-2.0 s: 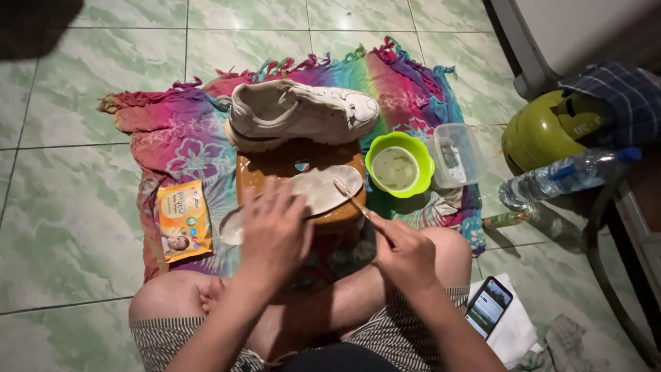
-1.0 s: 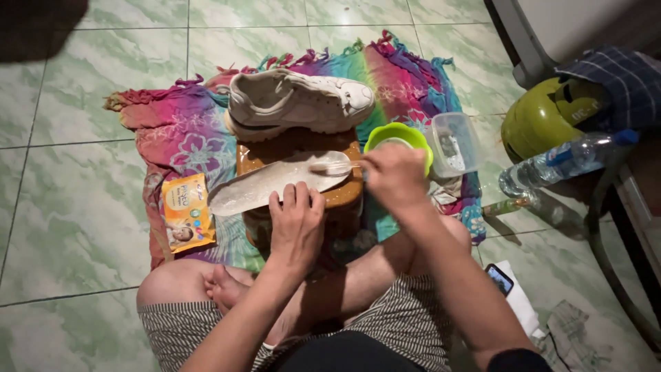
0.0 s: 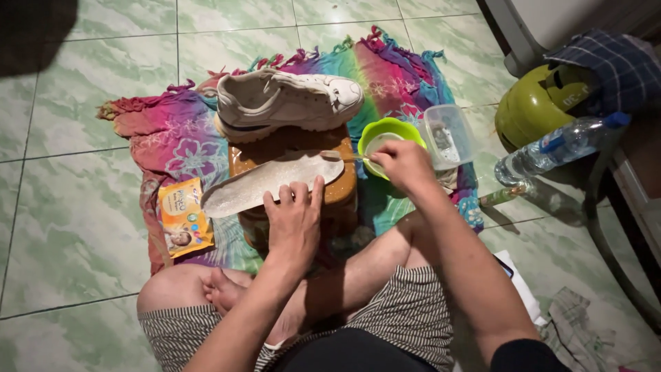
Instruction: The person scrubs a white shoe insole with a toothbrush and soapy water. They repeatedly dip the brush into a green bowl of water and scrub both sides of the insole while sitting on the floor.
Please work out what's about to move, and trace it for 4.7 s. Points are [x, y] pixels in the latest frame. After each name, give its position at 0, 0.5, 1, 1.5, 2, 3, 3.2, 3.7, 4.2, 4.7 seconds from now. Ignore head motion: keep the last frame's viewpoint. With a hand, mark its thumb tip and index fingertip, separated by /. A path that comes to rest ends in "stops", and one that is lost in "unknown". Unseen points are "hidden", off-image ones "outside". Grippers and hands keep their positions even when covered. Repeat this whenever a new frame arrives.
wooden toothbrush: [357, 157] [360, 174] [375, 164] [364, 168] [365, 171] [356, 154] [369, 157] [375, 166] [361, 153] [344, 160]
left hand: [306, 207]/[318, 177] [313, 207]/[305, 184] [317, 213]/[309, 186] [305, 209]/[304, 190] [297, 215]/[294, 194] [297, 213]/[306, 186] [302, 212]/[303, 189] [313, 219]/[305, 189] stops
right hand: [374, 158]/[375, 158] [376, 177]/[378, 173] [391, 167]/[390, 164] [380, 169]/[380, 167] [385, 169]/[386, 169] [370, 156]/[372, 153] [386, 162]/[387, 159] [393, 169]/[394, 167] [375, 154]/[375, 153] [360, 158]/[363, 159]

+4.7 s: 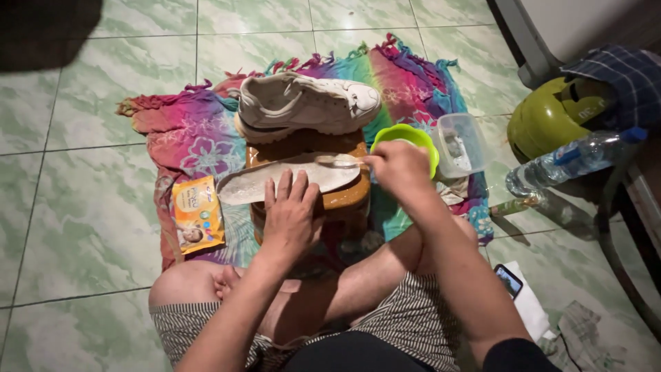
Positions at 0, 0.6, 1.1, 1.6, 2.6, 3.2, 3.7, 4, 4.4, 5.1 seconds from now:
white shoe insole: [288, 177] [306, 172] [308, 175] [309, 166] [308, 166] [303, 169] [311, 167] stops
wooden toothbrush: [352, 161] [374, 167] [307, 185] [372, 167] [310, 177] [328, 157] [324, 178] [339, 175] [301, 190] [308, 188]
left hand: [319, 221]/[314, 188] [269, 208]/[221, 158] [281, 207]/[256, 174] [279, 204]/[253, 171] [281, 206]/[257, 174] stops
right hand: [368, 159]/[371, 160] [395, 167]/[397, 163] [325, 180]/[330, 177] [397, 167]/[402, 166] [323, 173]/[330, 169] [345, 157]/[351, 155] [339, 176]/[344, 177] [352, 178]/[360, 178] [310, 190]/[317, 192] [322, 187]/[326, 185]

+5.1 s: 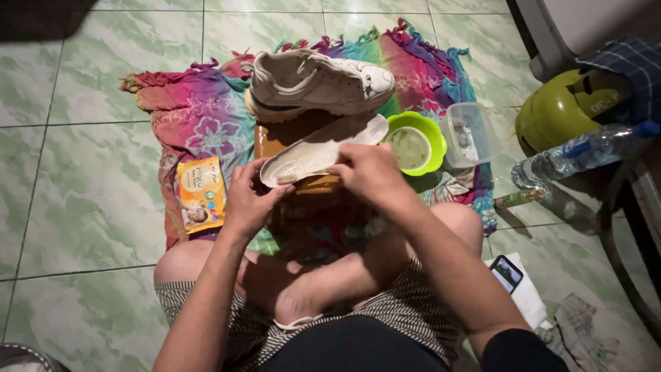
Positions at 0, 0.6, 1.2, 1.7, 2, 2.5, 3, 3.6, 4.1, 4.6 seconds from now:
white shoe insole: [324, 149] [322, 149] [325, 149] [325, 148] [321, 152] [317, 162] [316, 165] [311, 174] [301, 182] [301, 186]
wooden toothbrush: [321, 170] [317, 170] [353, 161] [316, 178] [357, 160] [306, 206] [375, 157] [379, 154] [371, 172] [347, 183]
left hand: [292, 189]/[269, 158] [294, 191]/[270, 157] [293, 187]/[268, 158] [291, 187]/[269, 159] [288, 191]/[265, 165] [286, 212]/[261, 192] [288, 214]/[263, 197] [281, 224]/[259, 209] [272, 232]/[251, 216] [273, 236]/[247, 222]
right hand: [334, 170]/[339, 168] [336, 164]/[342, 161] [371, 159]/[381, 159] [333, 177]/[342, 178] [369, 164]/[379, 167] [320, 212]/[327, 210] [382, 165]/[389, 167] [389, 157]/[394, 164] [387, 177]/[392, 182] [363, 183]/[366, 186]

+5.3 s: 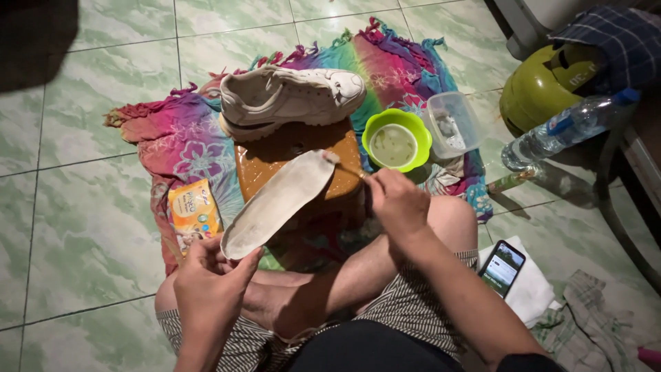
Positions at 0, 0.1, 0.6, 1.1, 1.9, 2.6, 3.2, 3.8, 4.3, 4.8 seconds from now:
white shoe insole: [278, 204] [278, 203] [277, 203] [286, 196] [293, 192] [298, 175] [301, 169] [308, 164] [308, 163] [300, 172]
wooden toothbrush: [357, 172] [361, 164] [360, 174] [325, 200] [317, 191] [305, 205] [299, 211] [319, 197] [332, 171] [350, 154]
left hand: [255, 254]/[229, 241] [256, 254]/[231, 241] [256, 254]/[231, 241] [266, 250]/[239, 237] [269, 249]/[246, 238] [281, 228]/[256, 214] [278, 219]/[257, 206] [277, 211]/[257, 193] [280, 211]/[259, 192] [270, 221]/[251, 202]
right hand: [373, 178]/[378, 185] [377, 173]/[383, 176] [375, 181]/[383, 185] [344, 208]/[338, 198] [342, 207]/[324, 192] [330, 215]/[319, 210] [323, 222]/[308, 219] [334, 205]/[322, 202] [344, 186]/[334, 180] [365, 169]/[355, 161]

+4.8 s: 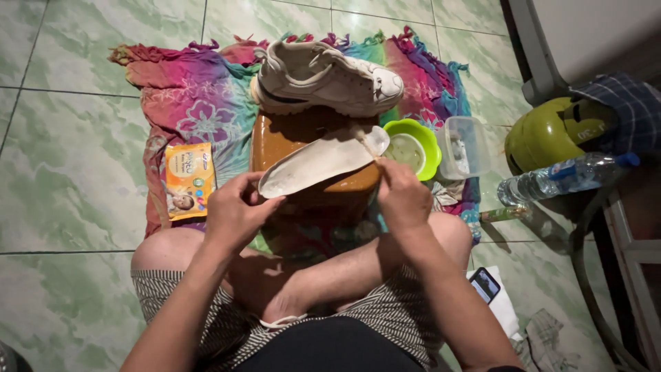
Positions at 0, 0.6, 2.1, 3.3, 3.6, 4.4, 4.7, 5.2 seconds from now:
white shoe insole: [323, 160] [304, 170] [305, 176] [325, 160] [325, 159] [328, 156] [334, 158] [309, 165]
wooden toothbrush: [375, 155] [368, 169] [362, 181] [331, 192] [325, 179] [322, 200] [380, 182] [379, 176]
left hand: [281, 201]/[265, 178] [270, 214]/[246, 195] [265, 219]/[239, 208] [278, 205]/[259, 182] [279, 204]/[260, 181] [280, 197]/[264, 172] [288, 200]/[271, 171] [264, 199]/[258, 200]
right hand: [385, 174]/[378, 164] [379, 191]/[375, 176] [376, 201]/[375, 186] [345, 215]/[334, 197] [338, 205]/[329, 190] [348, 214]/[336, 208] [397, 201]/[386, 193] [392, 193]/[385, 183]

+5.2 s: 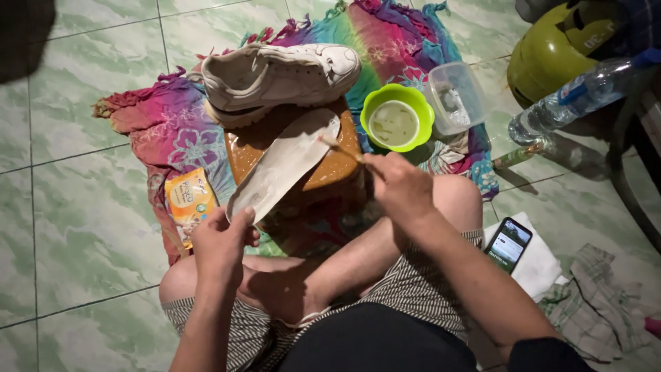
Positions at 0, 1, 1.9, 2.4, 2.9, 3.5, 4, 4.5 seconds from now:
white shoe insole: [283, 165] [293, 177] [271, 187] [251, 160] [263, 174] [206, 149] [330, 150] [311, 154]
wooden toothbrush: [354, 156] [337, 148] [356, 150] [339, 178] [323, 180] [391, 168] [369, 208] [363, 165]
left hand: [248, 211]/[245, 214] [258, 222]/[262, 230] [231, 233]/[235, 230] [255, 174]/[256, 185] [268, 191]/[280, 202] [217, 163]/[226, 161] [325, 150]/[325, 144] [293, 165]/[287, 142]
right hand: [372, 169]/[362, 161] [357, 165]/[340, 151] [372, 163]/[367, 152] [353, 191]/[350, 185] [346, 192]/[331, 186] [401, 182]/[398, 173] [380, 217]/[379, 210] [379, 182]/[374, 168]

